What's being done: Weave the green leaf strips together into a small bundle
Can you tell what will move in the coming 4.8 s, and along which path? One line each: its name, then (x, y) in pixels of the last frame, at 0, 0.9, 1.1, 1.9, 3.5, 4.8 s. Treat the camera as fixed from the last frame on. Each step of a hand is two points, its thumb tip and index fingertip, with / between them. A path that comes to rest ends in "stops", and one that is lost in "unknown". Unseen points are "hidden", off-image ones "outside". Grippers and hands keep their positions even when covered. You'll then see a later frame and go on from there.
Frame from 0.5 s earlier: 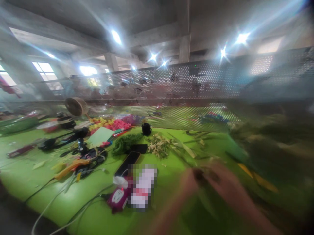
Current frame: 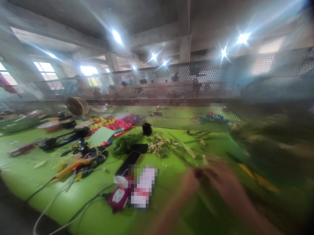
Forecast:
green leaf strip bundle: (202, 175) (196, 169) (194, 169) (200, 167) (217, 186) (200, 168)
right hand: (209, 172)/(204, 170) (203, 180)/(199, 179) (203, 182)/(201, 185) unknown

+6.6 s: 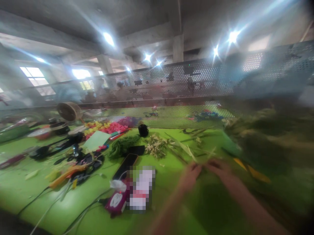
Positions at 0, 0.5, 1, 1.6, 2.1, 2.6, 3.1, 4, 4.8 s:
green leaf strip bundle: (203, 166) (207, 169) (202, 166) (206, 168) (205, 170) (204, 176) (200, 165) stops
left hand: (203, 165)/(206, 166) (211, 172)/(213, 170) (200, 164)/(202, 167) (206, 173)/(208, 174) (205, 174)/(208, 175) (213, 182)/(214, 180) (200, 162)/(201, 164) (198, 163)/(199, 166) (196, 162)/(196, 165)
right hand: (206, 164)/(206, 166) (210, 163)/(211, 165) (206, 166)/(206, 169) (207, 164)/(208, 165) (209, 163)/(210, 161) (204, 170)/(205, 174) (208, 166)/(207, 168) (212, 162)/(211, 153) (204, 166)/(202, 166)

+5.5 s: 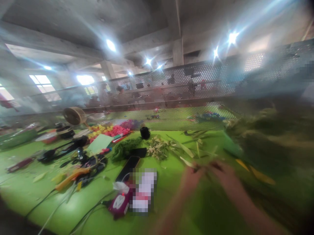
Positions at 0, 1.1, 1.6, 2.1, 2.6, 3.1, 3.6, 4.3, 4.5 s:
green leaf strip bundle: (205, 168) (200, 171) (198, 166) (195, 165) (203, 166) (202, 165) (201, 166) (204, 169) (204, 169)
right hand: (208, 166)/(209, 169) (201, 174)/(197, 168) (205, 168)/(202, 168) (204, 172)/(198, 168) (207, 166)/(206, 167) (206, 167)/(207, 166) (206, 164)/(204, 167) (205, 167)/(207, 169) (208, 163)/(210, 165)

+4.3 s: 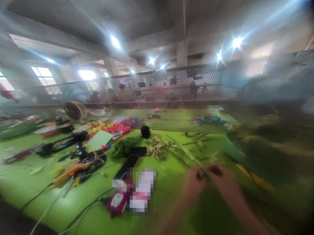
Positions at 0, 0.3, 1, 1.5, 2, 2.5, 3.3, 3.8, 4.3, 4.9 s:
green leaf strip bundle: (204, 172) (204, 172) (201, 173) (203, 175) (203, 178) (201, 178) (195, 168) (196, 170) (194, 166) (207, 173)
left hand: (207, 178)/(207, 178) (204, 178)/(205, 177) (204, 180)/(204, 180) (203, 182)/(203, 183) (203, 186)/(203, 186) (206, 187)/(204, 188) (199, 167)/(197, 168) (199, 164)/(196, 167) (197, 165)/(196, 167) (210, 178)/(209, 175)
right hand: (206, 170)/(208, 172) (209, 166)/(210, 168) (207, 173)/(203, 172) (207, 173)/(208, 178) (207, 178)/(208, 183) (207, 176)/(204, 179) (205, 174)/(201, 168) (196, 180)/(194, 183) (202, 180)/(202, 183) (212, 165)/(214, 172)

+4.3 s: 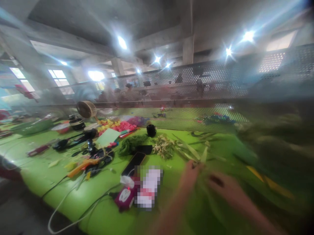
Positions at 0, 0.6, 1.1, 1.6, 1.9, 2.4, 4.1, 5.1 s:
green leaf strip bundle: (202, 166) (215, 174) (208, 170) (207, 167) (212, 172) (214, 179) (207, 168) (205, 169)
left hand: (204, 165)/(203, 168) (219, 180)/(217, 177) (209, 167)/(207, 171) (209, 167)/(206, 170) (212, 169)/(214, 176) (218, 182)/(219, 184) (206, 164)/(207, 167) (206, 164)/(206, 167)
right hand: (210, 181)/(209, 184) (221, 166)/(223, 174) (212, 173)/(212, 178) (215, 169)/(213, 170) (218, 168)/(218, 172) (218, 169)/(217, 160) (213, 172)/(213, 177) (206, 177)/(204, 181)

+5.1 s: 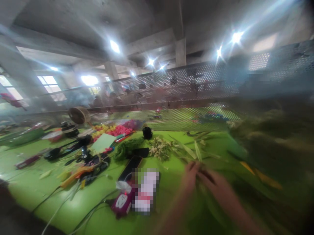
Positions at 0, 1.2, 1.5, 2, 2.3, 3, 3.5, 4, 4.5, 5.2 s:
green leaf strip bundle: (200, 168) (202, 168) (203, 169) (208, 170) (210, 171) (206, 167) (205, 169) stops
right hand: (201, 175)/(200, 179) (207, 170)/(205, 171) (209, 169)/(209, 172) (211, 167)/(211, 169) (215, 165)/(215, 168) (210, 168)/(209, 168) (209, 170)/(210, 176) (209, 171)/(210, 176) (211, 168)/(210, 169) (210, 171)/(209, 170)

